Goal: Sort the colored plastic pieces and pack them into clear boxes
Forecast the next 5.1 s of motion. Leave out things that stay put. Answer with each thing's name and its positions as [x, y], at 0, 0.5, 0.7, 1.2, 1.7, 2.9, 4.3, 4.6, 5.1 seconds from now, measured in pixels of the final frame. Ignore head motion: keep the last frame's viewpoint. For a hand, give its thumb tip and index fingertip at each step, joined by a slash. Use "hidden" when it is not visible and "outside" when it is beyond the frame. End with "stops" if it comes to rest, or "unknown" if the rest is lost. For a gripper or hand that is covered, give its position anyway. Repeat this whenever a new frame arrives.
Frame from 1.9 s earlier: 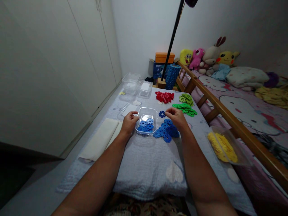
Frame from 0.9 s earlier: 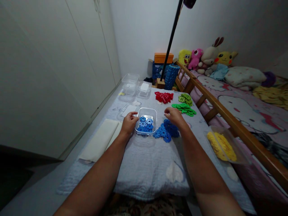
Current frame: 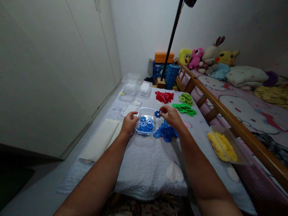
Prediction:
blue snowflake disc: [158, 114] [149, 120] [150, 122] [150, 122] [150, 122] hidden hidden hidden hidden
blue snowflake disc: hidden hidden hidden [167, 121] [167, 121] [150, 121] hidden hidden hidden
blue snowflake disc: hidden hidden hidden hidden hidden hidden [162, 119] [144, 120] [144, 119]
right hand: [161, 113]/[159, 112] [152, 117]/[149, 118] [153, 116]/[150, 116] [170, 119]/[169, 117] [169, 120]/[168, 119] [157, 113]/[155, 112] [165, 119]/[164, 119] [148, 118]/[145, 118] [149, 113]/[147, 111]

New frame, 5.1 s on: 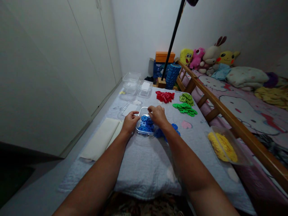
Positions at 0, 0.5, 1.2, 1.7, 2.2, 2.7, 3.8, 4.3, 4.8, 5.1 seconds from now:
blue snowflake disc: [175, 127] [175, 127] [174, 127] [175, 126] [151, 120] [145, 119] hidden hidden hidden hidden
blue snowflake disc: hidden hidden hidden hidden hidden hidden [167, 116] [150, 121] [150, 122] hidden
right hand: [150, 113]/[148, 111] [175, 125]/[173, 122] [175, 128]/[174, 127] [174, 128]/[175, 125] [153, 118]/[151, 117] [149, 116]/[146, 115] [170, 115]/[169, 115] [153, 118]/[150, 118] [172, 121]/[170, 118] [177, 136]/[175, 131]

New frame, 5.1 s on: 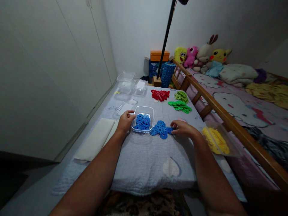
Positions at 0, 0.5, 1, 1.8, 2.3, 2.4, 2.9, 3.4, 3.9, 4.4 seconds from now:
blue snowflake disc: [173, 131] [171, 129] [153, 116] [147, 115] [147, 115] [147, 115] [147, 115] [147, 115] hidden hidden
blue snowflake disc: hidden hidden hidden hidden hidden hidden [167, 122] [157, 116] [139, 119] [139, 118]
right hand: [172, 133]/[171, 128] [175, 129]/[174, 128] [154, 114]/[153, 114] [163, 110]/[161, 109] [163, 125]/[160, 120] [162, 125]/[159, 121] [166, 123]/[164, 121] [159, 115]/[158, 115] [141, 120]/[138, 119] [164, 116]/[162, 115]

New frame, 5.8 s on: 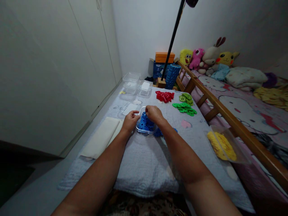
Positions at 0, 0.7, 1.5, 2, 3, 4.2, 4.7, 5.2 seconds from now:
blue snowflake disc: [174, 132] [174, 132] [161, 120] [148, 126] hidden hidden hidden hidden
blue snowflake disc: hidden hidden hidden hidden [165, 130] [150, 123] stops
right hand: [148, 112]/[146, 112] [175, 127]/[173, 124] [163, 120]/[161, 119] [150, 125]/[148, 128] [164, 134]/[163, 128] [155, 118]/[153, 117] [156, 136]/[156, 128] [165, 129]/[162, 126]

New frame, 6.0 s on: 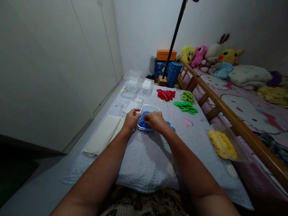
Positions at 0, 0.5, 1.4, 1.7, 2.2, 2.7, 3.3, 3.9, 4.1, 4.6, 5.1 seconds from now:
blue snowflake disc: hidden hidden [163, 119] [154, 114] [150, 122] stops
blue snowflake disc: hidden hidden hidden hidden hidden [167, 125] [167, 121] [147, 113] stops
right hand: [146, 121]/[144, 122] [165, 119]/[162, 117] [165, 119]/[165, 118] [156, 111]/[154, 111] [159, 109]/[157, 107] [167, 127]/[166, 124] [168, 120]/[169, 120] [150, 110]/[148, 109] [151, 109]/[148, 108] [168, 120]/[166, 118] [168, 127]/[166, 124]

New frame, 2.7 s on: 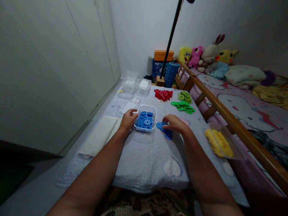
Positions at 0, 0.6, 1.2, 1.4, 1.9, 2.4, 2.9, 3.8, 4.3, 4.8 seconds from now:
blue snowflake disc: [165, 125] [164, 121] [144, 113] [143, 113] [143, 113] [143, 113] [143, 113] hidden hidden hidden
blue snowflake disc: [159, 125] [159, 125] [159, 125] [159, 125] [159, 125] [159, 125] [160, 125] [150, 117] [149, 117] hidden
right hand: [164, 127]/[163, 124] [165, 120]/[166, 119] [148, 110]/[146, 109] [148, 109]/[146, 108] [165, 120]/[163, 118] [165, 127]/[163, 123] [162, 125]/[161, 123] [153, 114]/[151, 114] [163, 126]/[162, 122] [166, 120]/[165, 122]

